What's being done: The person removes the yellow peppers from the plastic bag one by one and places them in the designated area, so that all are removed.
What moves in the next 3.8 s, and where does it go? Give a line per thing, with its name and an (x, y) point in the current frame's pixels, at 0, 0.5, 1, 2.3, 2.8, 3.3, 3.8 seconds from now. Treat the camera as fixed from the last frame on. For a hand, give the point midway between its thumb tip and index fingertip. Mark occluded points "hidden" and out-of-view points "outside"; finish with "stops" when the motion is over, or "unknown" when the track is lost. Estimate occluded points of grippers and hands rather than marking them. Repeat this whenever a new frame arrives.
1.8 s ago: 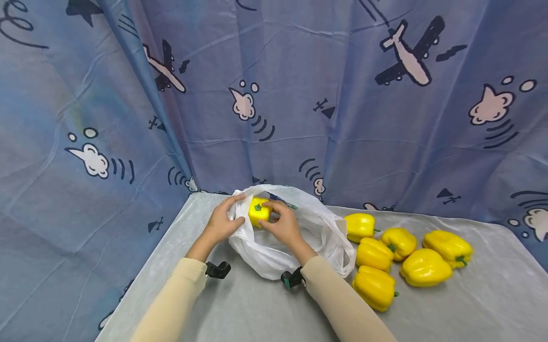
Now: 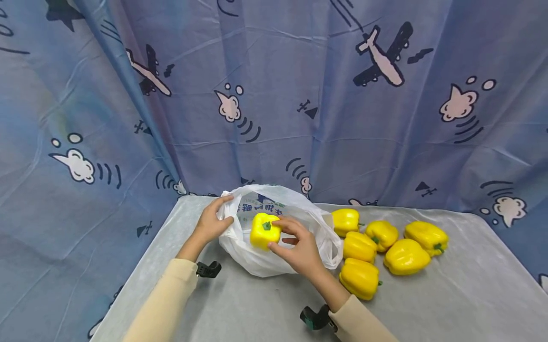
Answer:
yellow bell pepper: (265, 231) (280, 237) (298, 236) (364, 241) (389, 253) (405, 270) hidden
right hand: (280, 233) (296, 240) (315, 239) (383, 247) (406, 256) (422, 271) unknown

